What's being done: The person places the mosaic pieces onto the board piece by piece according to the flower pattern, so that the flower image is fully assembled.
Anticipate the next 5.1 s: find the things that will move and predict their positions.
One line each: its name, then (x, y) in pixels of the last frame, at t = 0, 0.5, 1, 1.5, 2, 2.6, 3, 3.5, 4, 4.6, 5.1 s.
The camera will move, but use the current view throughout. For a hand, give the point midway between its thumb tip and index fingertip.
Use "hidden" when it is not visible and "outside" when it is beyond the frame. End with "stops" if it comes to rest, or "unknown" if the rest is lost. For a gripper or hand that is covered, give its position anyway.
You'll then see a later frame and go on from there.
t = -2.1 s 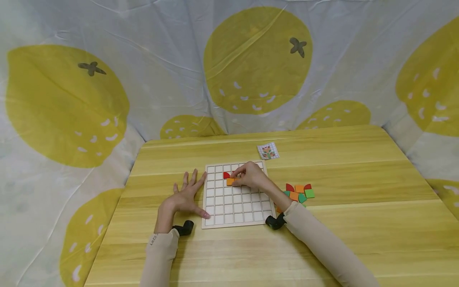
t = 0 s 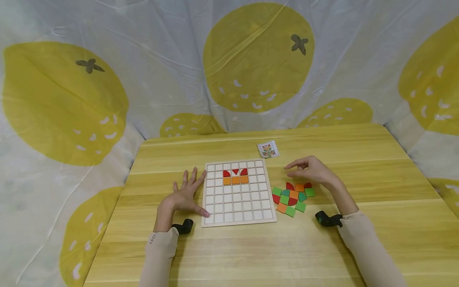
orange square tile: (300, 188) (300, 188) (299, 187) (296, 178) (291, 174) (245, 184) (240, 187) (237, 187) stops
right hand: (282, 173) (292, 177) (296, 182) (294, 179) (289, 176) (243, 187) (236, 189) (233, 189) (232, 189) (259, 190) (275, 210)

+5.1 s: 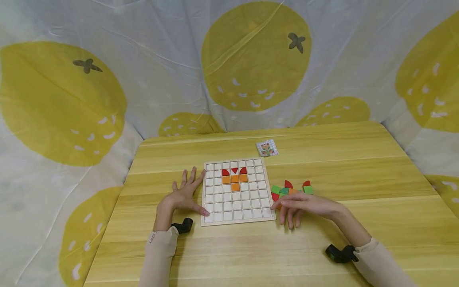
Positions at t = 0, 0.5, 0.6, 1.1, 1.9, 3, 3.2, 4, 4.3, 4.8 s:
teal quarter-circle tile: (301, 194) (301, 194) (301, 194) (301, 194) hidden hidden (303, 193) (303, 190) (300, 185) (300, 185)
teal quarter-circle tile: (284, 191) (284, 191) (284, 191) (284, 191) hidden hidden (285, 178) stops
green square tile: (308, 190) (308, 190) (308, 190) hidden hidden hidden hidden (298, 175) stops
green square tile: (275, 190) (275, 190) (275, 190) (275, 190) (275, 189) (273, 177) stops
red quarter-circle tile: (275, 196) (275, 196) (275, 196) (275, 196) (274, 196) (273, 184) stops
orange square tile: (281, 205) (281, 205) (281, 205) (281, 205) (280, 205) (278, 190) stops
green square tile: (283, 197) (283, 197) (283, 197) (283, 197) (284, 197) (282, 183) stops
red quarter-circle tile: (291, 199) (291, 199) (291, 199) (291, 199) hidden (291, 186) stops
green square tile: hidden hidden hidden (289, 207) hidden hidden (290, 194) stops
green square tile: hidden hidden hidden (299, 202) hidden (302, 203) (303, 203) (296, 191) stops
orange square tile: (293, 192) (293, 192) (293, 192) (293, 192) hidden hidden (292, 180) stops
red quarter-circle tile: (288, 184) (288, 184) (288, 184) (288, 184) (288, 182) (285, 171) (284, 172) (284, 168) stops
red quarter-circle tile: (306, 183) (306, 183) (306, 183) (305, 181) (303, 178) (298, 171) (297, 170) hidden hidden hidden
right hand: (274, 208) (279, 208) (279, 206) (283, 193) (277, 196) (275, 184) (285, 185) (292, 180) (291, 175) (294, 174)

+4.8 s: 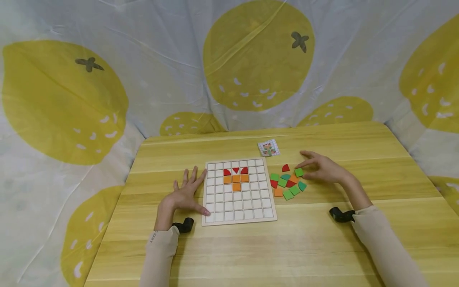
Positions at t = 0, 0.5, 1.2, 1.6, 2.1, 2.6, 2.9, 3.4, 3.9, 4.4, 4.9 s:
right hand: (295, 174) (294, 171) (300, 173) (300, 176) (299, 177) (298, 185) (300, 185) (303, 186) (301, 186) (300, 186) (294, 183)

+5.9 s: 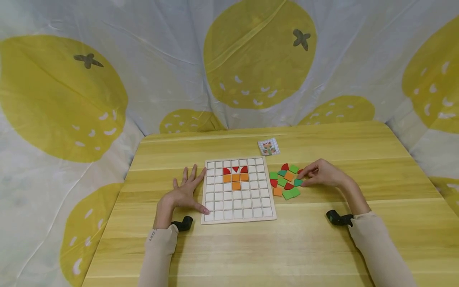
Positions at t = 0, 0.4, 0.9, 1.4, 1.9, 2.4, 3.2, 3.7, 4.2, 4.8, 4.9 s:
teal quarter-circle tile: (298, 183) (295, 182) (277, 182) (249, 186) (245, 186) stops
right hand: (296, 183) (292, 183) (273, 183) (244, 187) (241, 185) (241, 186) (282, 164) (276, 175) (280, 174) stops

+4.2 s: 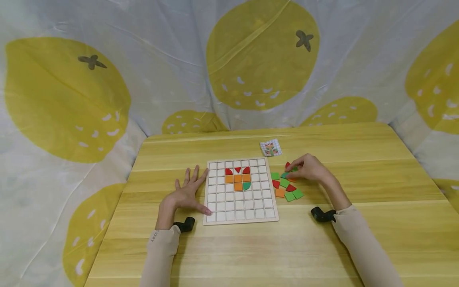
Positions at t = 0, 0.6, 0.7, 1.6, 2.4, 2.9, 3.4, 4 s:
teal quarter-circle tile: (285, 175) (284, 176) (284, 176) (282, 173) (281, 171) (280, 170) (268, 172) (229, 187)
right hand: (282, 175) (285, 177) (284, 176) (281, 173) (277, 173) (278, 173) (265, 175) (227, 190)

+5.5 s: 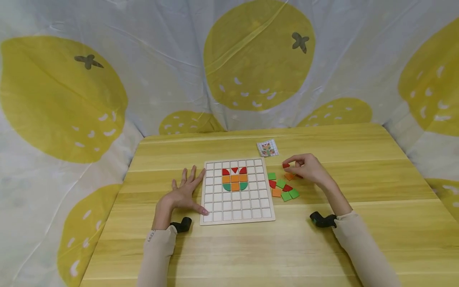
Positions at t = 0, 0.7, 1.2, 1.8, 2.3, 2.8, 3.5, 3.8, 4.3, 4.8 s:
green square tile: hidden (293, 169) (289, 171) (289, 169) (292, 168) (291, 169) (244, 192) (240, 195) (238, 195) (236, 195)
right hand: (280, 168) (290, 171) (287, 173) (287, 170) (290, 169) (289, 170) (243, 194) (237, 198) (234, 197) (232, 198)

